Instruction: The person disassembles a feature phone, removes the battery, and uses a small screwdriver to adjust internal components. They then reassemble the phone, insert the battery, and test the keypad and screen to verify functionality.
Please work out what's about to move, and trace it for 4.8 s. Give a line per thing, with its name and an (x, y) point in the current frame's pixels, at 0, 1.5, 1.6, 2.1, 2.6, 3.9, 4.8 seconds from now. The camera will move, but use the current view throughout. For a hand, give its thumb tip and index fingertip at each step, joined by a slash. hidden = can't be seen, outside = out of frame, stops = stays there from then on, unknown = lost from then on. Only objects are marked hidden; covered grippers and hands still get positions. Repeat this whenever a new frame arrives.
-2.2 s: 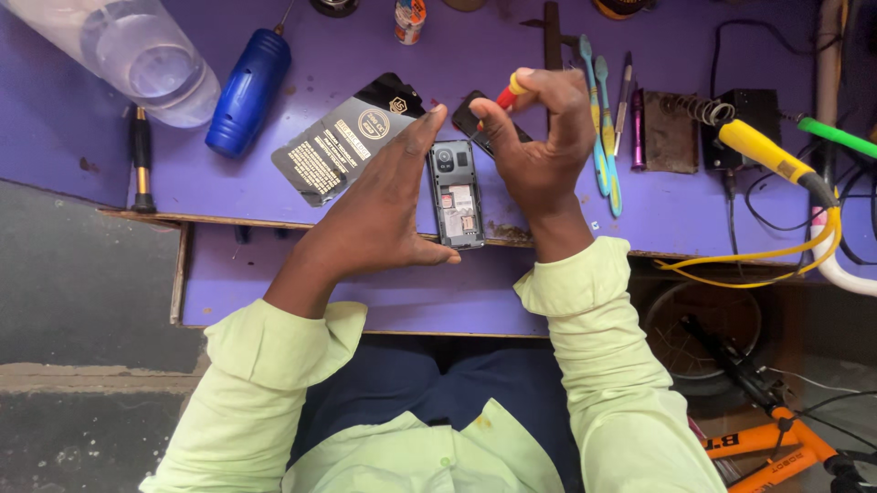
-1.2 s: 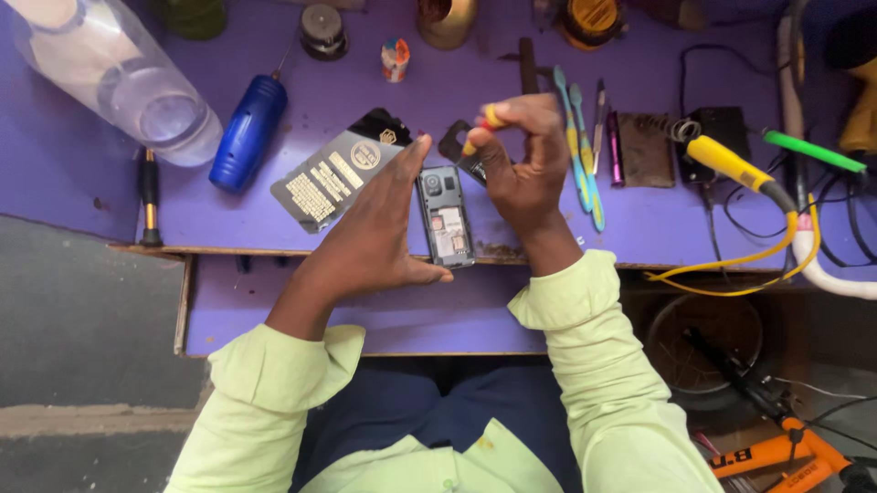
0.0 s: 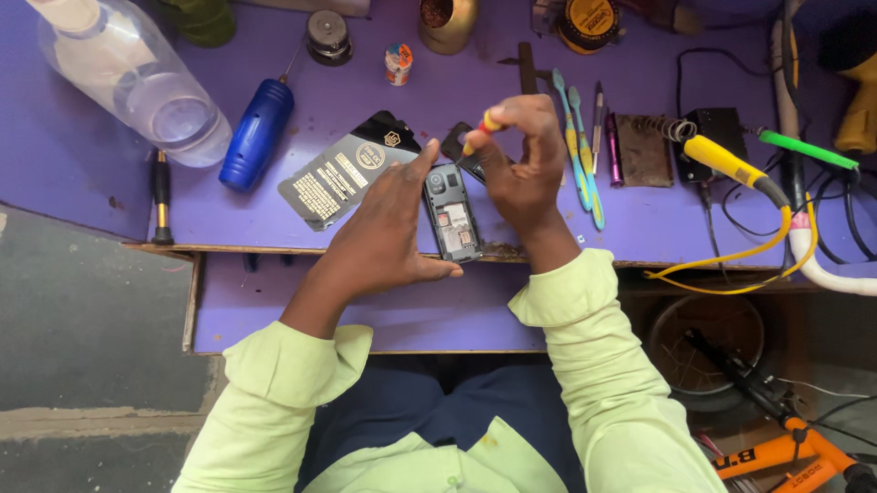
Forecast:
red and yellow screwdriver: (478, 136) (475, 128) (466, 133) (450, 142) (452, 132) (447, 128) (447, 139)
left hand: (456, 280)/(431, 139) (454, 278)/(424, 140) (455, 281)/(426, 140) (455, 281)/(424, 140) (461, 281)/(430, 142) (459, 272)/(450, 183) (460, 278)/(447, 171)
right hand: (466, 134)/(494, 112) (486, 133)/(501, 98) (474, 140)/(487, 106) (458, 147)/(467, 116) (438, 146)/(462, 108) (438, 130)/(453, 94) (443, 141)/(457, 111)

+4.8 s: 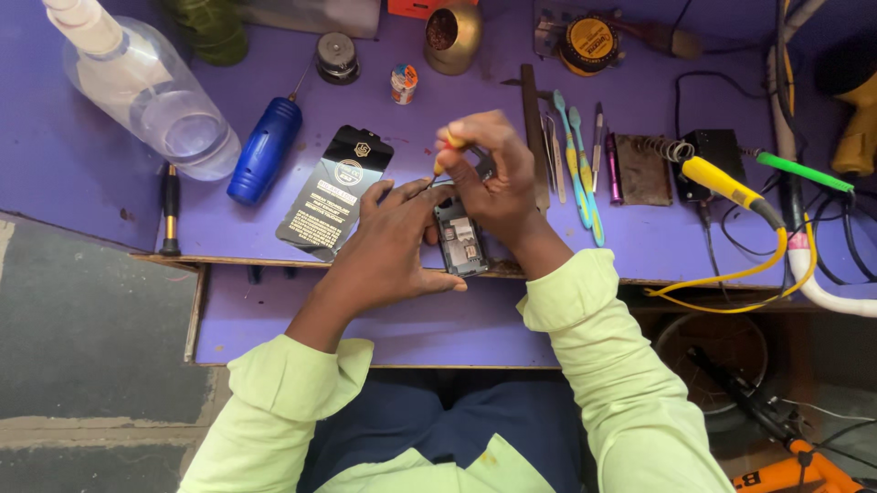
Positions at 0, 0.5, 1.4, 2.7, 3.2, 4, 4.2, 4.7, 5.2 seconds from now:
grey feature phone: (459, 233) (457, 233) (455, 226) (456, 226) (451, 218) (450, 220) (449, 215) (445, 216) (455, 202)
red and yellow screwdriver: (444, 153) (453, 156) (445, 157) (437, 151) (439, 144) (585, 179) (592, 211) (485, 277) (511, 245)
left hand: (459, 290)/(446, 186) (458, 292)/(447, 189) (458, 288)/(459, 205) (457, 282)/(448, 196) (456, 274)/(453, 203) (453, 273)/(431, 200) (455, 266)/(427, 187) (459, 268)/(419, 172) (442, 242)/(427, 165)
right hand: (440, 156)/(453, 128) (432, 163)/(459, 137) (451, 153)/(462, 129) (435, 156)/(443, 128) (447, 145)/(451, 120) (628, 180)/(652, 150) (621, 205)/(630, 182) (466, 262)/(467, 241) (474, 234)/(495, 195)

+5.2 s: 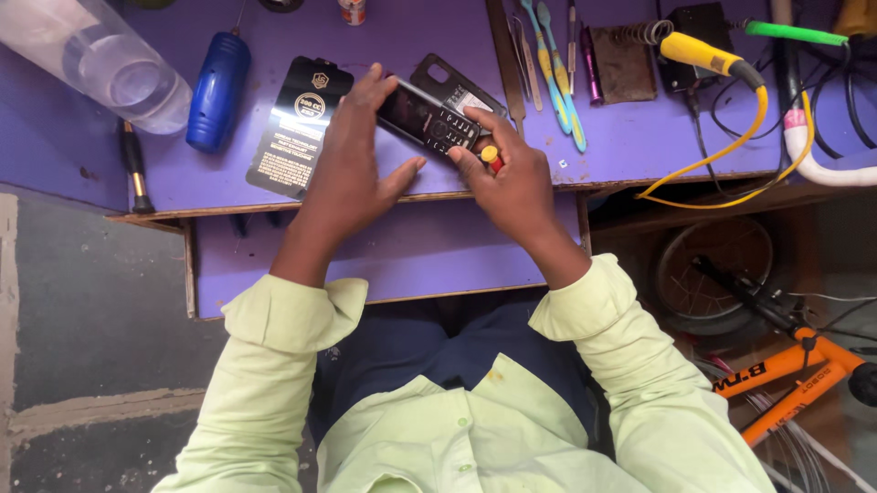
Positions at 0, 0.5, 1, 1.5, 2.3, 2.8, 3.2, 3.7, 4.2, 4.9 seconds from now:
grey feature phone: (428, 120) (436, 120) (410, 136) (385, 91) (352, 79) (313, 55) (302, 67) (330, 78) (335, 75) (326, 75)
red and yellow screwdriver: (493, 160) (503, 146) (551, 134) (578, 149) (570, 147) (475, 131) (439, 126) (506, 90) (505, 105) (479, 148)
left hand: (421, 167)/(390, 80) (421, 155)/(421, 89) (409, 169)/(404, 127) (387, 123)/(368, 81) (364, 109)/(335, 82) (317, 68)/(292, 57) (274, 68)/(262, 62) (309, 92)/(288, 65) (367, 121)/(363, 112) (366, 123)/(363, 124)
right hand: (453, 153)/(471, 108) (460, 143)/(473, 102) (526, 114)/(524, 98) (558, 132)/(554, 122) (548, 131)/(547, 120) (461, 131)/(458, 115) (443, 126)/(432, 117) (496, 91)/(499, 82) (502, 104)/(500, 95) (452, 135)/(460, 128)

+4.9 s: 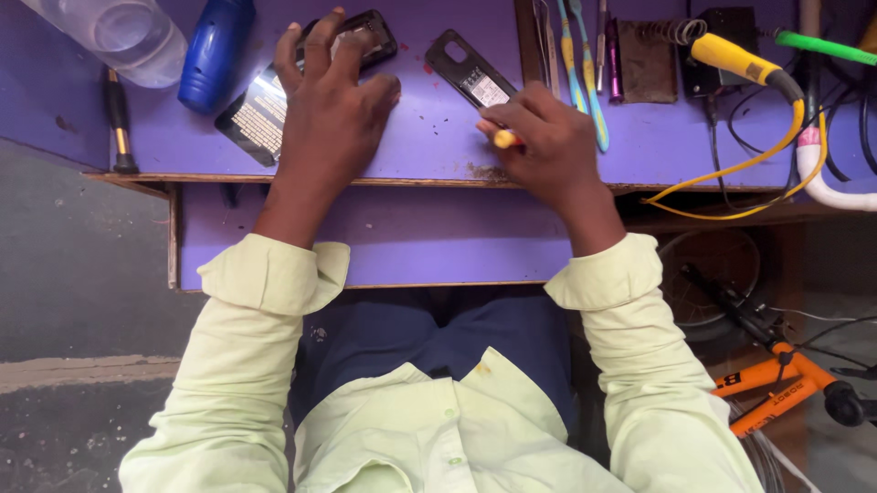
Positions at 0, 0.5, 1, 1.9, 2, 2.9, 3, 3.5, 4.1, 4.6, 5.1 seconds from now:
grey feature phone: (349, 42) (335, 55) stops
red and yellow screwdriver: (507, 140) (450, 140) (543, 105) (532, 105) (535, 106) (543, 133) (542, 134) (537, 131) (538, 133) (525, 126) (513, 89)
phone battery: (485, 90) (485, 90) (485, 90) (485, 90) (485, 90) (485, 92) (486, 92) (483, 86) (488, 121) (487, 145) (422, 186)
black phone back cover: (470, 74) (470, 74) (470, 74) (470, 74) (470, 74) (470, 74) (470, 74) (489, 96) (465, 73) (468, 65) (462, 24)
left hand: (388, 99)/(384, 100) (385, 97)/(379, 98) (431, 127)/(422, 115) (440, 122)/(435, 126) (464, 129)/(457, 126) (491, 110)/(490, 72) (492, 112)/(494, 67) (476, 98)/(505, 61) (464, 131)/(500, 136) (464, 150)/(490, 163) (410, 186)/(426, 177)
right hand: (481, 123)/(490, 116) (456, 132)/(455, 125) (534, 98)/(543, 94) (534, 113)/(526, 97) (533, 111)/(529, 97) (499, 132)/(545, 83) (493, 138)/(545, 78) (498, 125)/(536, 84) (503, 126)/(536, 84) (491, 119)/(521, 82) (477, 70)/(516, 37)

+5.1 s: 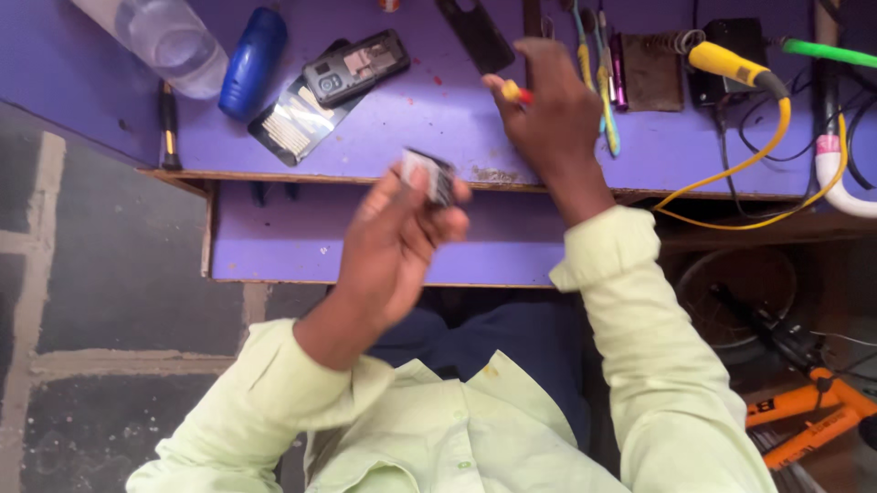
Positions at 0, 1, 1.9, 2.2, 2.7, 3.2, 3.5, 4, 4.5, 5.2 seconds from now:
grey feature phone: (355, 67) (355, 67) (355, 67) (355, 67) (355, 67) (355, 67) (376, 73) (497, 153) (505, 212) (502, 224)
red and yellow screwdriver: (519, 95) (556, 274) (556, 275) (610, 306) hidden hidden hidden (604, 242) (558, 250) (533, 284)
phone battery: (428, 178) hidden (467, 463) (457, 208) (359, 137) stops
blue electric rotary tool: (252, 63) (252, 63) (252, 63) (252, 63) (252, 63) (252, 63) (269, 58) (279, 105) stops
left hand: (414, 174)/(431, 169) outside (471, 465)/(502, 476) (447, 213)/(449, 189) (316, 124)/(293, 107) (365, 105)/(343, 38) (357, 111)/(352, 56) (451, 178)/(463, 131) (486, 221)/(478, 177) (457, 214)/(484, 219)
right hand: (486, 78)/(521, 46) (521, 247)/(544, 229) (526, 249)/(535, 237) (579, 283)/(572, 266) (730, 454)/(699, 439) outside outside (575, 225)/(574, 193) (539, 228)/(530, 218) (555, 249)/(506, 242)

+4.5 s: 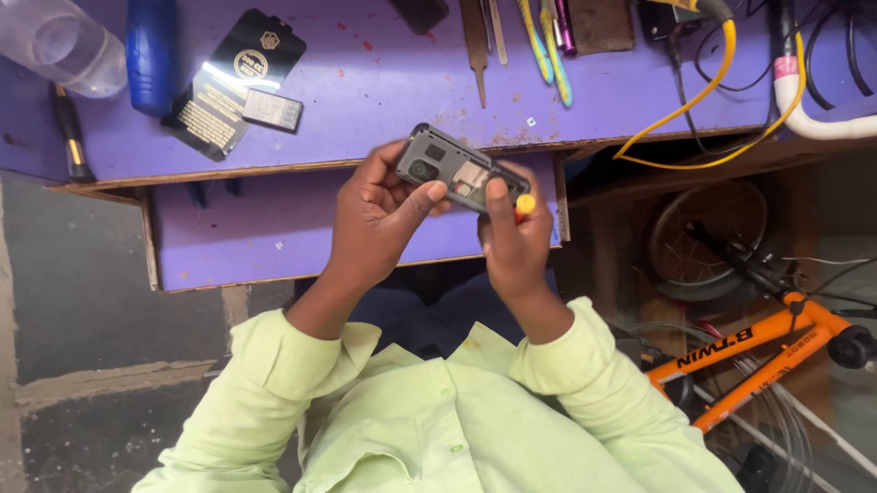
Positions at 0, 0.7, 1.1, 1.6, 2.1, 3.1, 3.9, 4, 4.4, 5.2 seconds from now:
grey feature phone: (462, 174) (462, 188) (465, 185) (497, 107) (438, 74) (441, 172) (441, 170) (415, 173) (397, 172) (406, 174)
red and yellow screwdriver: (523, 208) (501, 248) (501, 248) (538, 186) (475, 128) (502, 240) (542, 198) (533, 185) (460, 65) outside
left hand: (440, 188)/(426, 138) (407, 184)/(440, 184) (411, 184)/(442, 174) (426, 182)/(444, 182) (448, 199)/(461, 201) (416, 176)/(433, 176) (409, 176)/(428, 176) (382, 161)/(410, 159) (360, 152)/(396, 141) (374, 150)/(403, 146)
right hand: (501, 186)/(490, 176) (520, 208)/(468, 206) (525, 203)/(470, 204) (505, 161)/(518, 118) (446, 105)/(445, 69) (518, 191)/(475, 201) (524, 173)/(493, 168) (487, 155)/(493, 150) (429, 64)/(437, 51) (463, 4)/outside

